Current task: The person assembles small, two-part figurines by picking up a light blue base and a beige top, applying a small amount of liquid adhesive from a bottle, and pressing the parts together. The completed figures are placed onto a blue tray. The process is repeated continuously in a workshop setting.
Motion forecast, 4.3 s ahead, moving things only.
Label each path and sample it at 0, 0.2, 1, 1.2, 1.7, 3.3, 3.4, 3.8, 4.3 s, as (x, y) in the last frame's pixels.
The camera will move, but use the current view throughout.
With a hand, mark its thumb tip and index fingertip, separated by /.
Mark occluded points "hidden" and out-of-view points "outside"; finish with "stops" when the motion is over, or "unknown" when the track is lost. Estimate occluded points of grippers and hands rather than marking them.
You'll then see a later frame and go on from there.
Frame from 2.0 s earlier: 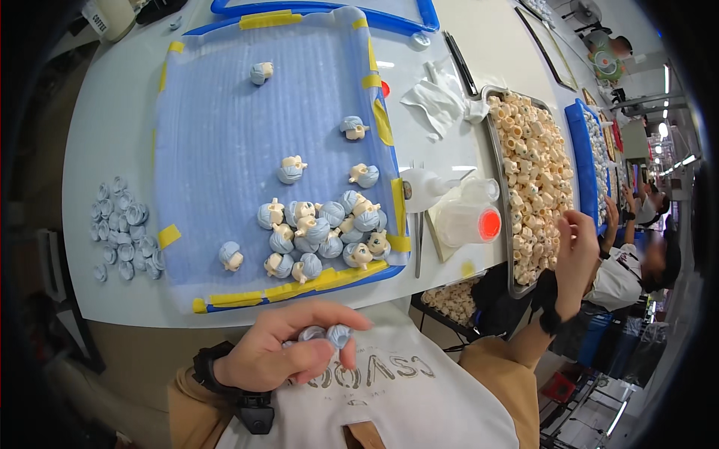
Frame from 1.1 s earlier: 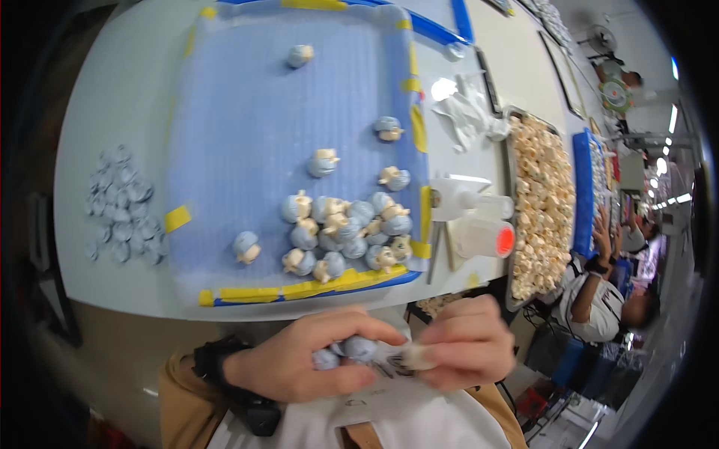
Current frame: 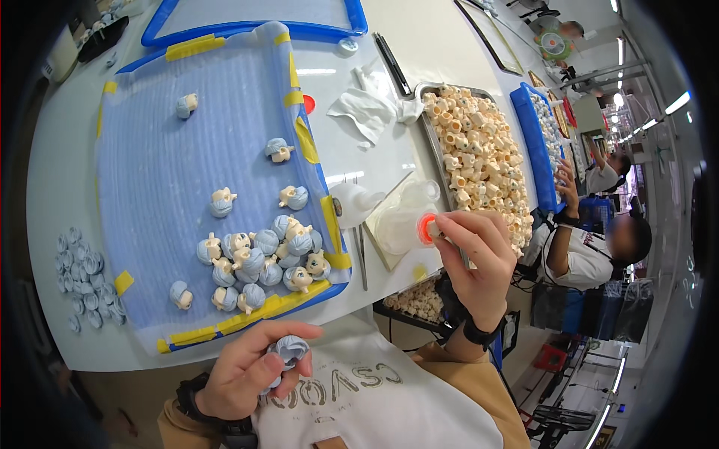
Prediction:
beige figurine head: (435, 229) (434, 233) (382, 354) (328, 379) (283, 385) (251, 340) (251, 340) (242, 338) hidden
light blue hair shell: (291, 349) (289, 352) (318, 353) (311, 358) (286, 381) (276, 346) (276, 345) (269, 340) (199, 191)
handful of light blue hair shells: (272, 379) (271, 377) (274, 353) (264, 357) (243, 372) (244, 387) (244, 387) (237, 389) (213, 363)
left hand: (275, 357)/(310, 331) (271, 358)/(307, 331) (322, 380)/(312, 329) (322, 388)/(301, 334) (306, 405)/(266, 355) (242, 346)/(279, 361) (242, 346)/(278, 363) (230, 335)/(269, 371) (220, 360)/(256, 319)
right hand: (440, 239)/(444, 221) (440, 240)/(441, 222) (375, 367)/(391, 328) (333, 381)/(341, 359) (307, 399)/(287, 358) (253, 368)/(252, 313) (253, 367)/(253, 312) (253, 367)/(243, 310) (281, 305)/(253, 273)

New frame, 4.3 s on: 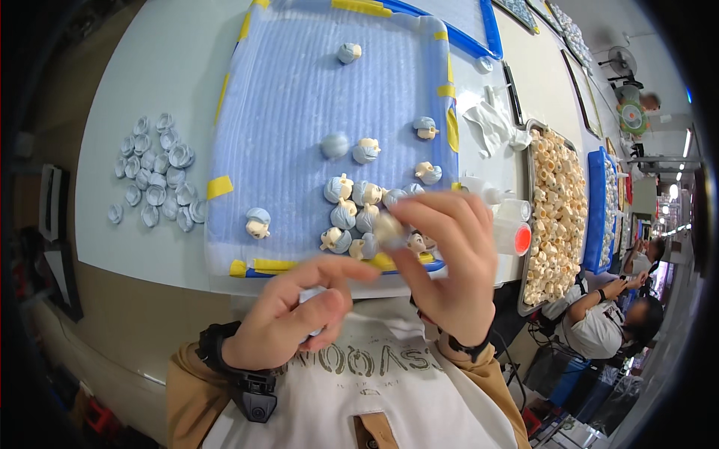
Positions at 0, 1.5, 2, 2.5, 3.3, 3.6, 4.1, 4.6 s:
beige figurine head: hidden hidden hidden hidden (565, 282) (464, 318) hidden hidden
left hand: (336, 294)/(370, 267) (284, 297)/(294, 260) (311, 273)/(349, 250) (334, 274)/(371, 261) (373, 330)/(374, 297) (372, 318)/(379, 277) (361, 287)/(370, 287) (363, 258)/(362, 277)
right hand: (399, 261)/(402, 219) (382, 394)/(370, 342) (397, 242)/(416, 202) (540, 277)/(559, 268) (559, 285)/(569, 279) (459, 331)/(467, 304) (424, 381)/(452, 345) (412, 350)/(429, 314)

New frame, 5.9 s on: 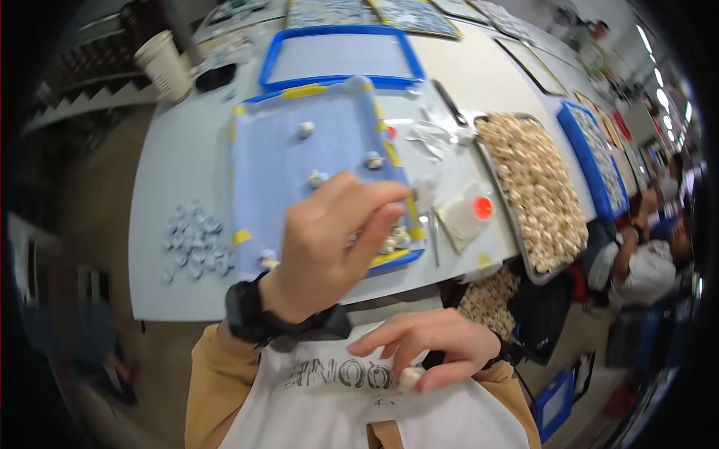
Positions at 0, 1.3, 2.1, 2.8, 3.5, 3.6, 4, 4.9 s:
beige figurine head: (411, 378) (506, 215) (487, 206) (418, 286) (515, 260) (526, 256) (634, 226) hidden
light blue hair shell: hidden (333, 278) (323, 288) (384, 285) (414, 272) (515, 257) (635, 233) (592, 279)
handful of light blue hair shells: hidden (318, 299) (336, 292) (352, 285) hidden hidden hidden hidden
left hand: (397, 205)/(404, 194) (313, 268)/(349, 255) (321, 296)/(329, 264) (377, 298)/(373, 270) (382, 260)/(395, 273) (398, 257)/(414, 262) (535, 311)/(561, 273) (541, 323)/(566, 299)
right hand: (420, 384)/(404, 362) (508, 219)/(517, 207) (485, 215)/(492, 206) (410, 311)/(427, 270) (429, 286)/(450, 256) (516, 270)/(530, 243) (645, 242)/(630, 229) (600, 282)/(589, 273)

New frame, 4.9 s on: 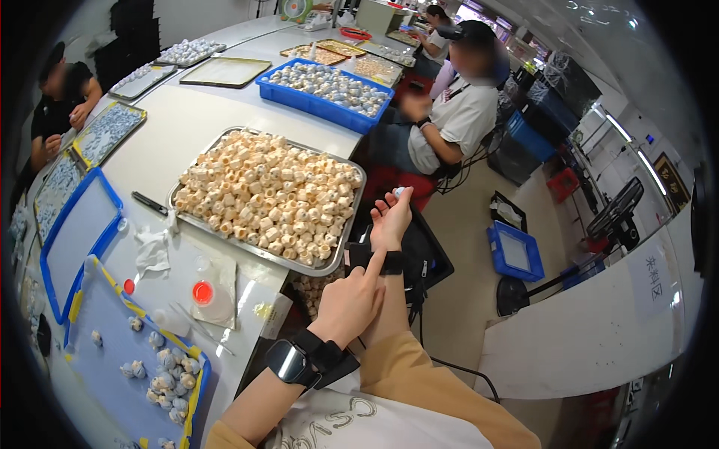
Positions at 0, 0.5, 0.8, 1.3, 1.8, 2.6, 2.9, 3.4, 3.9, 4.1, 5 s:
beige figurine head: hidden hidden hidden (297, 373) (482, 201) hidden hidden hidden hidden hidden hidden
light blue hair shell: (400, 192) (402, 197) (402, 196) (297, 390) (486, 213) hidden hidden (421, 191) hidden hidden hidden
left hand: (379, 290)/(378, 249) (378, 300)/(383, 261) (376, 303)/(384, 264) (322, 222)/(307, 192) (367, 272)/(370, 253) (390, 312)/(407, 270) (387, 311)/(405, 271) (342, 313)/(358, 298) outside unknown
right hand: (410, 187)/(392, 190) (415, 193)/(397, 195) (416, 193)/(398, 194) (308, 383)/(291, 330) (506, 220)/(447, 206) (441, 188)/(414, 187) (435, 186)/(410, 187) (433, 187)/(413, 189) (202, 419)/(188, 405) (188, 409)/(170, 396) (210, 444)/(196, 433)

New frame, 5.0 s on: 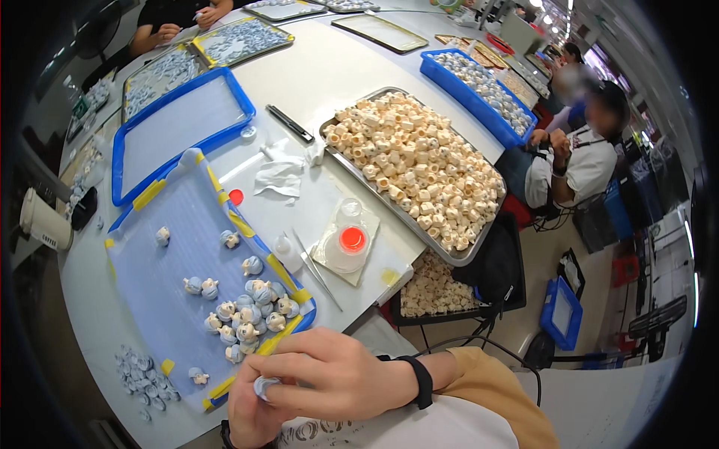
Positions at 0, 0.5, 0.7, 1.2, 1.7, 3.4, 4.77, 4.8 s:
beige figurine head: hidden hidden hidden (429, 351) (300, 406) (360, 234) (300, 363) (302, 349)
light blue hair shell: (266, 387) (219, 367) (238, 371) (282, 378) (282, 404) (268, 366) (287, 366) (290, 353)
handful of light blue hair shells: hidden hidden hidden hidden (270, 406) (242, 373) hidden hidden
left hand: (248, 385)/(279, 358) (205, 365)/(242, 335) (165, 323)/(207, 294) (285, 385)/(301, 371) (318, 424)/(304, 403) (269, 382)/(264, 348) (248, 365)/(259, 361) (235, 367)/(244, 362)
right hand: (288, 403)/(281, 390) (450, 223)/(452, 199) (452, 217)/(450, 203) (416, 343)/(416, 325) (316, 401)/(305, 390) (379, 238)/(365, 222) (282, 366)/(275, 340) (283, 361)/(279, 334)

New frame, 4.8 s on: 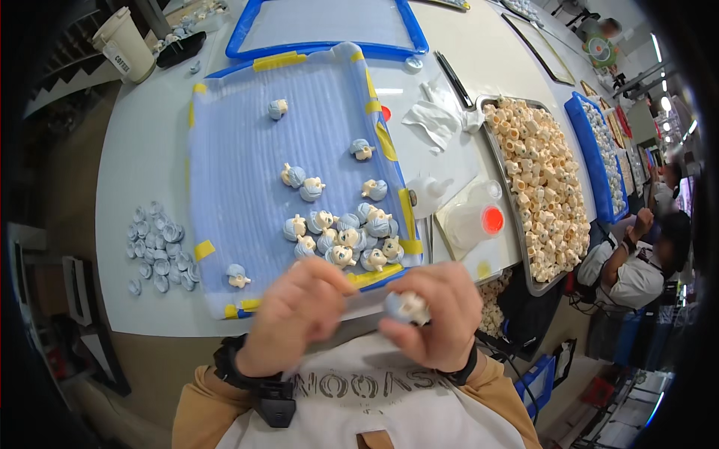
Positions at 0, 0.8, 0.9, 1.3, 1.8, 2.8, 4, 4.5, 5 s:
handful of light blue hair shells: hidden hidden hidden (490, 138) (507, 148) hidden hidden hidden hidden
left hand: (321, 294)/(333, 292) (568, 90)/(599, 87) (549, 79)/(583, 82) (565, 77)/(567, 113) (553, 91)/(556, 124) outside outside outside outside
right hand: (379, 310)/(398, 281) (284, 355)/(271, 314) (295, 347)/(279, 316) (297, 336)/(287, 308) (317, 333)/(313, 252) (365, 270)/(481, 182) (307, 146)/(427, 61) (430, 114)/(377, 73) (402, 118)/(342, 80)

